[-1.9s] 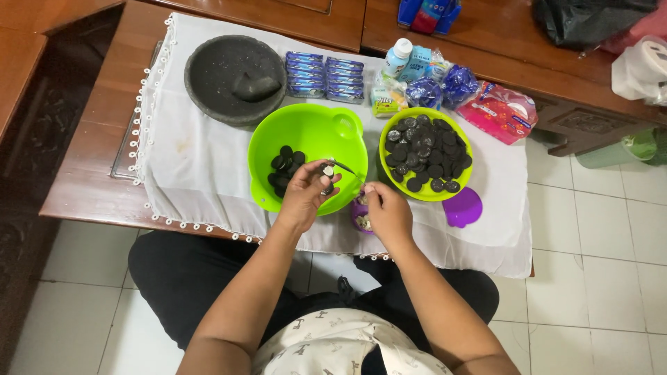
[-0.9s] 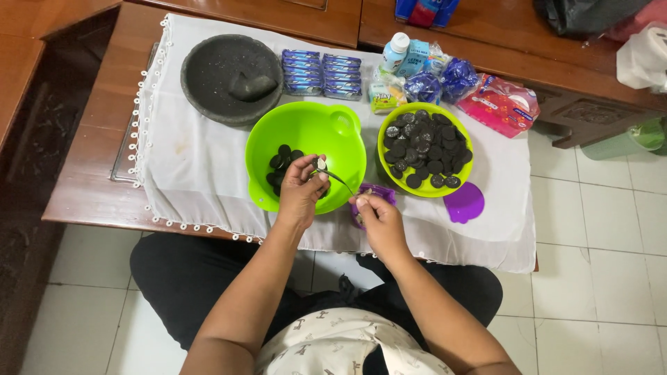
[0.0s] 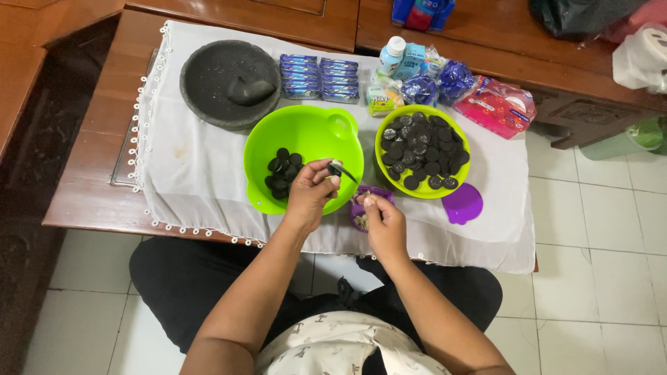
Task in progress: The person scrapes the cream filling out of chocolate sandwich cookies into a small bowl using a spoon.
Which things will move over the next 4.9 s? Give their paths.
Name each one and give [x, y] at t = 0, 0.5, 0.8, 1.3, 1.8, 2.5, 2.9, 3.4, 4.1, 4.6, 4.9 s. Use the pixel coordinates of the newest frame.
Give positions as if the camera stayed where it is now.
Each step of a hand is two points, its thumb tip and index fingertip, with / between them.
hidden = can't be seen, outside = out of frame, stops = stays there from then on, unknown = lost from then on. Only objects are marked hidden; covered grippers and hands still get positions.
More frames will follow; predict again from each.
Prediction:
metal spoon: [352, 178] [442, 166] [414, 170] [387, 160] [367, 162] [368, 168] [356, 181] [360, 183] [366, 183] [412, 168] [445, 158]
chocolate cookie half: [335, 169] [407, 164] hidden hidden hidden hidden hidden hidden hidden hidden hidden
chocolate cookie half with cream patch: hidden hidden [386, 177] [370, 179] [349, 177] [338, 177] [337, 167] [342, 167] [351, 174] [392, 192] [426, 177]
left hand: [334, 178]/[328, 162] [416, 180]/[412, 154] [371, 129]/[390, 144] [351, 177]/[360, 161] [343, 180]/[353, 168] [335, 182]/[339, 168] [332, 172]/[332, 161] [337, 174]/[337, 164] [343, 177]/[345, 166] [373, 201]/[377, 182] [280, 160]/[282, 154]
right hand: [367, 200]/[360, 199] [447, 192]/[435, 190] [396, 201]/[407, 183] [366, 191]/[375, 176] [354, 192]/[363, 171] [383, 190]/[377, 188] [374, 207]/[366, 203] [375, 208]/[367, 203] [378, 206]/[370, 202] [399, 194]/[400, 197] [431, 177]/[433, 182]

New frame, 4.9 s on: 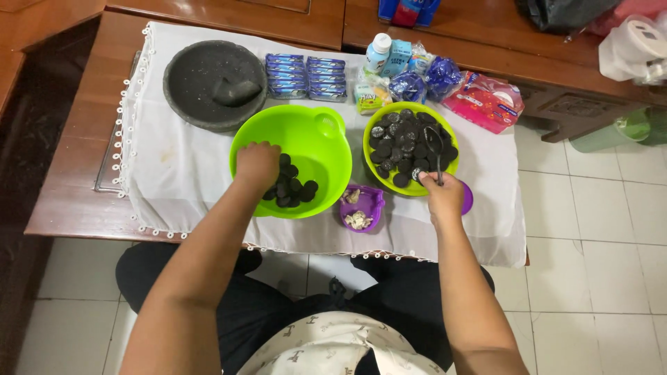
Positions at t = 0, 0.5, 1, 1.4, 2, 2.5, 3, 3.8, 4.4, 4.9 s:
metal spoon: [437, 154] [447, 161] [370, 171] [339, 181] [392, 163] [351, 183] [356, 182] [421, 172] [417, 161] [363, 187]
chocolate cookie half: hidden hidden [320, 165] [337, 186] [345, 188] [332, 173] [339, 175] [374, 177] hidden hidden
cream-covered cookie half: hidden hidden [322, 167] [341, 187] [361, 179] [350, 208] [353, 206] [395, 190] [387, 181] [340, 180]
left hand: [271, 160]/[273, 154] [264, 160]/[265, 161] [315, 171]/[316, 161] [334, 190]/[338, 184] [342, 194]/[347, 178] [332, 183]/[330, 168] [337, 188]/[335, 174] [376, 189]/[374, 167] [383, 198]/[387, 174] [341, 193]/[337, 172]
right hand: [422, 173]/[425, 179] [432, 179]/[435, 180] [363, 194]/[364, 184] [343, 198]/[344, 187] [374, 185]/[372, 184] [357, 209]/[358, 207] [361, 205]/[366, 203] [403, 194]/[406, 195] [398, 186]/[398, 188] [383, 207]/[368, 209]

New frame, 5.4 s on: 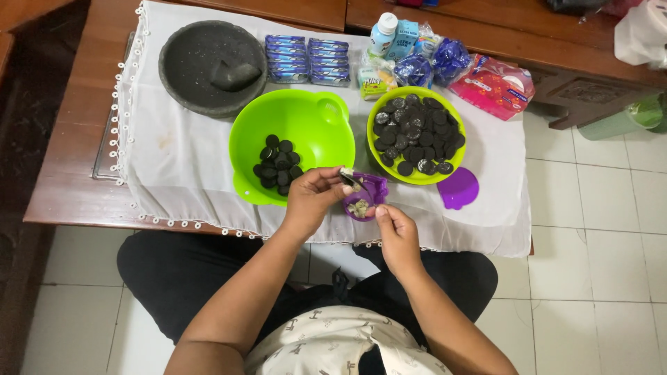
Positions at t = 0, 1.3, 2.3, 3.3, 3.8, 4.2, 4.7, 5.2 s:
metal spoon: [362, 187] [449, 155] [387, 167] [408, 159] [400, 177] [413, 172] [450, 162] [371, 174]
chocolate cookie half: hidden hidden [328, 164] [351, 185] [379, 196] [389, 196] [409, 167] hidden
cream-covered cookie half: hidden hidden [332, 165] [375, 176] [388, 198] [398, 197] [418, 177] [346, 174]
left hand: [344, 187]/[341, 170] [371, 137]/[361, 120] [323, 166]/[325, 155] [346, 190]/[352, 177] [373, 205]/[375, 161] [384, 201]/[394, 170] [403, 180]/[409, 157] [343, 187]/[344, 168]
right hand: [378, 211]/[367, 214] [431, 178]/[425, 181] [372, 189]/[372, 185] [388, 179]/[385, 181] [398, 198]/[398, 199] [407, 197]/[410, 198] [428, 186]/[428, 190] [382, 191]/[366, 196]

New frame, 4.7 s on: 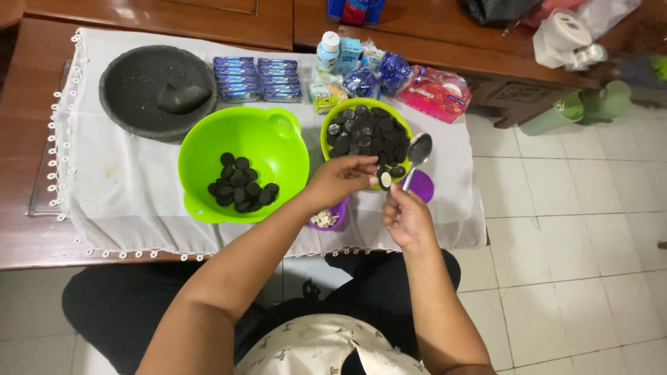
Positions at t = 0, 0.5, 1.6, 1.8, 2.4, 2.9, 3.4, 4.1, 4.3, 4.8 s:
metal spoon: [415, 162] [340, 179] [333, 190] [336, 184] [342, 182] [365, 168] [409, 147] [334, 172] [340, 177] [333, 190]
cream-covered cookie half: [386, 179] [315, 181] [315, 179] [319, 180] [331, 194] hidden hidden hidden hidden hidden
chocolate cookie half: hidden hidden hidden hidden hidden hidden hidden [327, 181] [330, 187] [328, 197]
cream-covered cookie half: hidden hidden hidden hidden hidden hidden hidden [329, 182] [332, 187] [332, 197]
left hand: [371, 183]/[376, 161] [314, 194]/[314, 176] [314, 190]/[312, 172] [319, 192]/[316, 174] [330, 204]/[327, 176] [337, 210]/[333, 177] [239, 161]/[239, 160] [320, 180]/[315, 182] [323, 191]/[320, 180] [323, 199]/[324, 192]
right hand: [396, 187]/[397, 191] [352, 195]/[337, 202] [351, 211]/[340, 213] [354, 211]/[344, 212] [357, 206]/[349, 206] [356, 196]/[354, 198] [399, 167]/[402, 164] [333, 198]/[337, 182] [338, 200]/[339, 187] [334, 207]/[333, 196]

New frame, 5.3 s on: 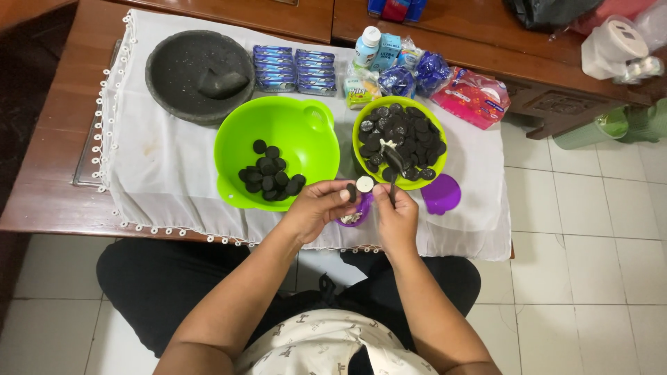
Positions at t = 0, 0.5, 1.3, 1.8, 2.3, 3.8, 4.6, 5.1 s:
metal spoon: [393, 170] [444, 165] [379, 165] [348, 186] [353, 184] [372, 181] [433, 152] [432, 161]
chocolate cookie half: [350, 192] [379, 154] hidden hidden hidden hidden hidden hidden
cream-covered cookie half: [365, 184] [408, 178] [355, 189] [330, 173] [338, 177] [342, 184] hidden hidden
left hand: [344, 193]/[353, 184] [382, 166]/[379, 146] [350, 200]/[354, 179] [330, 184]/[325, 166] [335, 189]/[333, 173] [340, 194]/[340, 177] [327, 169]/[327, 145] [263, 150]/[262, 150]
right hand: [377, 188]/[373, 188] [420, 184]/[418, 187] [369, 191]/[365, 197] [368, 212]/[360, 216] [368, 204]/[359, 207] [382, 204]/[371, 208] [416, 170]/[416, 170] [421, 177]/[422, 171]

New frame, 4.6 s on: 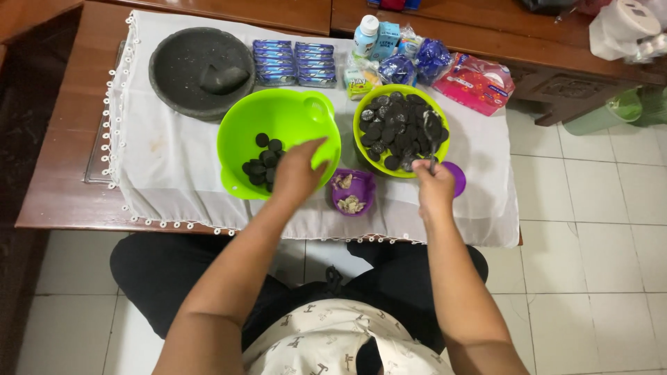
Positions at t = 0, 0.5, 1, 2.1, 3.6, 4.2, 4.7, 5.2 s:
metal spoon: [432, 143] [432, 152] [369, 162] [407, 158] [450, 159] [406, 155] [397, 158] [380, 164]
chocolate cookie half: hidden hidden [313, 146] [348, 176] [391, 140] hidden hidden hidden
cream-covered cookie half: hidden hidden [315, 147] [372, 172] [417, 176] [378, 182] [371, 184] [373, 197]
left hand: [327, 163]/[325, 139] [263, 149]/[262, 148] [308, 151]/[313, 141] [341, 179]/[348, 169] [395, 147]/[396, 127] [374, 191]/[378, 148] [365, 198]/[365, 154] [365, 208]/[369, 160]
right hand: [416, 162]/[416, 162] [421, 168]/[422, 162] [360, 182]/[358, 170] [386, 178]/[384, 178] [429, 180]/[427, 182] [390, 186]/[389, 189] [382, 187]/[375, 188] [391, 183]/[377, 188]

